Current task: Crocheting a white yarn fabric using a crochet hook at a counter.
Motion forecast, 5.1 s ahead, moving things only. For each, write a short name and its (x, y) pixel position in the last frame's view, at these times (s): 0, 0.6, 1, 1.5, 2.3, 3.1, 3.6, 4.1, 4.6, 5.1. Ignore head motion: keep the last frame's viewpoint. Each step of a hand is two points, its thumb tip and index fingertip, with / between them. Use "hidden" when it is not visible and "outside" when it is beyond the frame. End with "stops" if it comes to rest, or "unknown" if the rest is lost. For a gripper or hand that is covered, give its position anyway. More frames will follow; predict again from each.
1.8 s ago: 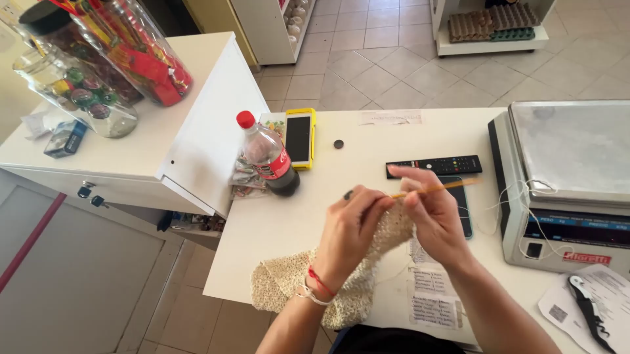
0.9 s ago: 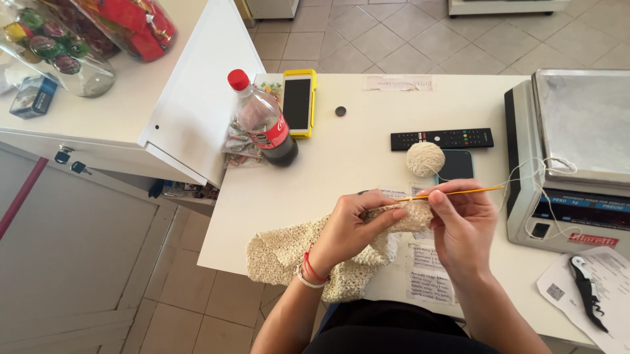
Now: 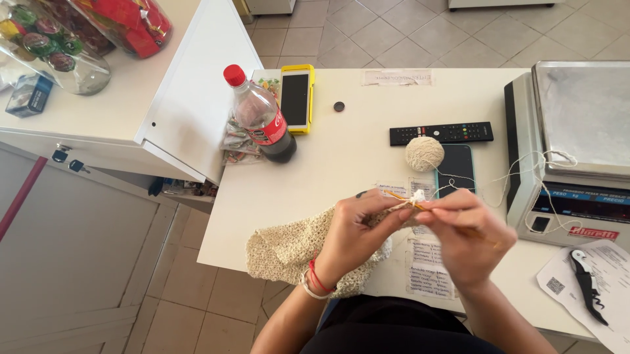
orange crochet hook: (433, 210) (456, 207) (435, 213) (451, 198) (469, 213) (429, 230) (455, 204) (427, 221) (449, 205) (471, 219)
left hand: (409, 215)/(413, 206) (405, 208)/(406, 206) (413, 208)/(416, 203) (403, 258)/(411, 254) (413, 229)/(410, 224) (412, 223)/(413, 217) (409, 215)/(406, 212) (411, 218)/(413, 211) (406, 260)/(411, 264) (413, 241)/(418, 239)
right hand: (421, 217)/(436, 218) (441, 203)/(469, 206) (415, 212)/(432, 224) (440, 203)/(448, 173) (450, 210)/(472, 212) (408, 214)/(420, 232) (439, 199)/(457, 204) (411, 219)/(427, 229) (442, 206)/(448, 186) (450, 223)/(473, 214)

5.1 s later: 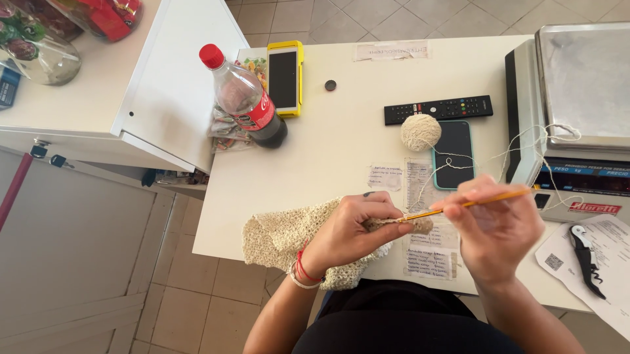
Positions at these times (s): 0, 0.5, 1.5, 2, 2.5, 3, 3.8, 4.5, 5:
orange crochet hook: (469, 204) (428, 238) (457, 188) (454, 192) (438, 229) (460, 207) (453, 216) (423, 209) (445, 194)
cream crocheted fabric: (307, 238) (308, 240) (307, 241) (310, 239) (313, 237) (309, 238) (315, 235) (324, 249) (354, 260)
left hand: (408, 229)/(413, 226) (399, 213)/(397, 213) (397, 212)/(398, 213) (412, 218)/(397, 225) (412, 205)/(409, 204) (418, 236)/(374, 240) (392, 272)/(373, 273) (416, 228)/(391, 238) (402, 213)/(401, 216)
right hand: (447, 209)/(471, 199) (409, 220)/(419, 234) (446, 189)/(468, 184) (447, 191)/(465, 194) (415, 212)/(432, 228) (451, 211)/(470, 205) (449, 221)/(463, 213) (428, 203)/(426, 207) (441, 190)/(438, 189)

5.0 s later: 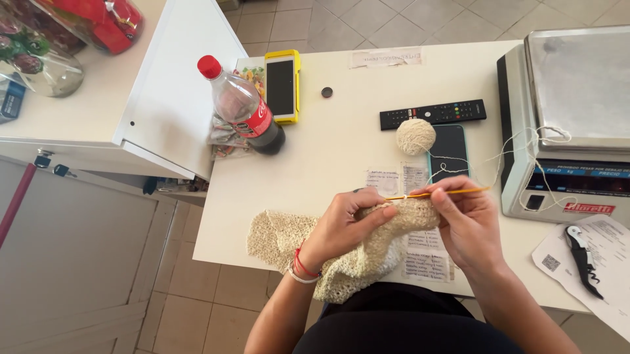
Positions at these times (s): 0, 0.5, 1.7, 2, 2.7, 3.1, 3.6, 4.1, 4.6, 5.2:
orange crochet hook: (437, 194) (467, 196) (435, 189) (491, 199) (476, 195) (465, 193) (469, 191) (444, 230) (467, 182) (426, 216)
cream crocheted fabric: (349, 260) (349, 260) (356, 263) (325, 236) (337, 225) (339, 223) (339, 227) (350, 250) (359, 249) (343, 241)
left hand: (395, 213)/(395, 216) (393, 209)/(400, 203) (404, 218)/(401, 220) (413, 197)/(422, 172) (427, 224)/(437, 202) (410, 255)/(416, 254) (417, 234)/(422, 236) (412, 210)/(408, 206) (406, 208)/(411, 204) (406, 201)/(406, 193)
right hand: (434, 190)/(430, 190) (460, 195)/(471, 191) (441, 184)/(449, 192) (500, 194)/(504, 191) (472, 197)/(478, 192) (471, 191)/(465, 185) (469, 189)/(470, 185) (422, 218)/(433, 224) (475, 174)/(474, 178) (405, 207)/(417, 215)

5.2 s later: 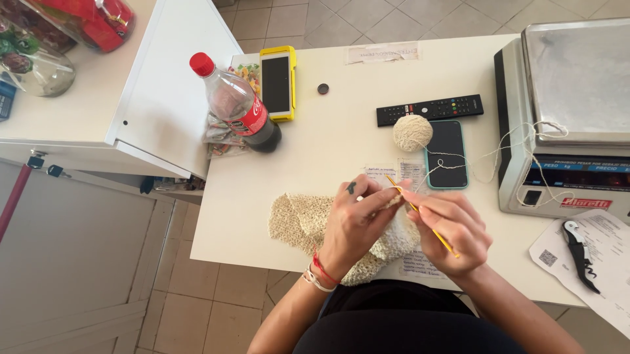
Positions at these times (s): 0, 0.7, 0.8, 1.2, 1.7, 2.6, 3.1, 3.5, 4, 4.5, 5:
orange crochet hook: (423, 216) (447, 190) (445, 193) (465, 195) (447, 245) (444, 193) (449, 218) (469, 196) (444, 197) (434, 221) (299, 311)
cream crocheted fabric: (340, 241) (335, 226) (335, 226) (341, 234) (351, 250) (356, 253) (332, 228) (339, 225) (337, 226) (341, 233) (325, 258)
left hand: (404, 200)/(403, 192) (398, 249)/(404, 246) (401, 247)/(408, 245) (410, 229)/(407, 238) (404, 215)/(405, 214) (407, 212)/(404, 213) (423, 215)/(428, 201) (416, 256)/(417, 257) (416, 248)/(405, 255) (392, 230)/(380, 243) (258, 298)/(288, 296)
right hand: (402, 207)/(414, 215) (451, 182)/(447, 179) (450, 182)/(447, 183) (466, 194)/(469, 190) (428, 237)/(441, 232) (446, 192)/(458, 195) (442, 223)/(446, 218) (473, 193)/(469, 189) (445, 188)/(448, 192) (405, 233)/(412, 219) (381, 229)/(372, 215)

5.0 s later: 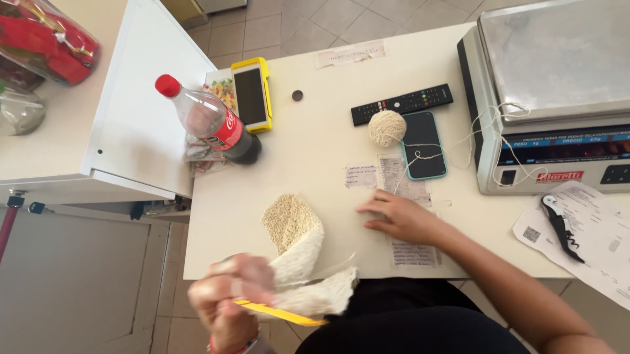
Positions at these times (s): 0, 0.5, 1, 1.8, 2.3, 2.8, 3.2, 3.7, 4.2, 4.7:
orange crochet hook: (279, 313) (243, 221) (279, 196) (318, 192) (305, 180) (311, 154) (299, 170) (315, 144) (362, 112) (342, 122)
cream crocheted fabric: (300, 258) (288, 265) (297, 259) (305, 260) (304, 255) (318, 233) (309, 232) (299, 221) (336, 217) (326, 219)
cream yarn ball: (387, 129) (387, 129) (387, 129) (375, 126) (353, 150) (332, 173) (316, 190) (300, 145) (292, 147) (292, 147)
left hand: (234, 305)/(269, 300) (209, 253)/(245, 252) (244, 225)/(270, 230) (277, 212)/(292, 231) (273, 200)/(296, 210) (290, 178)/(301, 163) (284, 191)/(300, 183) (287, 174)/(293, 192) (325, 157)/(330, 162) (309, 163)/(314, 186)
right hand: (366, 224)/(356, 212) (483, 198)/(489, 190) (484, 170)/(493, 169) (438, 134)/(441, 137) unknown

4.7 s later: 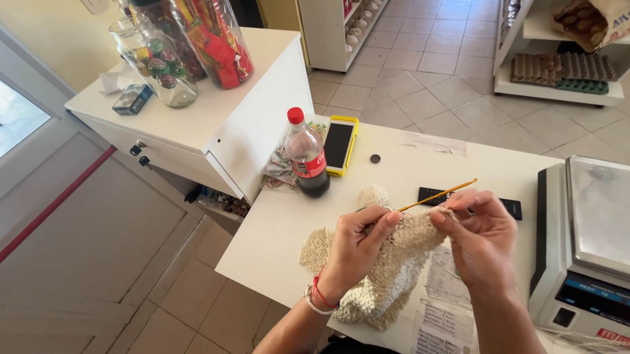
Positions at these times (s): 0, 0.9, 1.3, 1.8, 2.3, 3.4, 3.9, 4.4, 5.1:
orange crochet hook: (437, 195) (446, 211) (438, 245) (467, 222) (442, 258) (455, 216) (470, 234) (448, 247) (459, 231)
cream crocheted fabric: (389, 267) (381, 273) (381, 273) (388, 273) (388, 278) (400, 278) (394, 273) (389, 276) (397, 279)
left hand: (397, 215)/(391, 235) (391, 241)/(396, 243) (391, 240)/(394, 239) (402, 237)/(399, 253) (404, 233)/(401, 224) (411, 256)/(416, 254) (398, 239)/(400, 243) (401, 240)/(402, 245) (405, 238)/(406, 230)
right hand: (437, 218)/(456, 206) (444, 205)/(449, 206) (417, 234)/(427, 238) (462, 218)/(472, 219) (427, 245)/(436, 247) (458, 207)/(459, 211) (456, 232)/(468, 233) (433, 243)/(448, 246) (452, 229)/(462, 232)

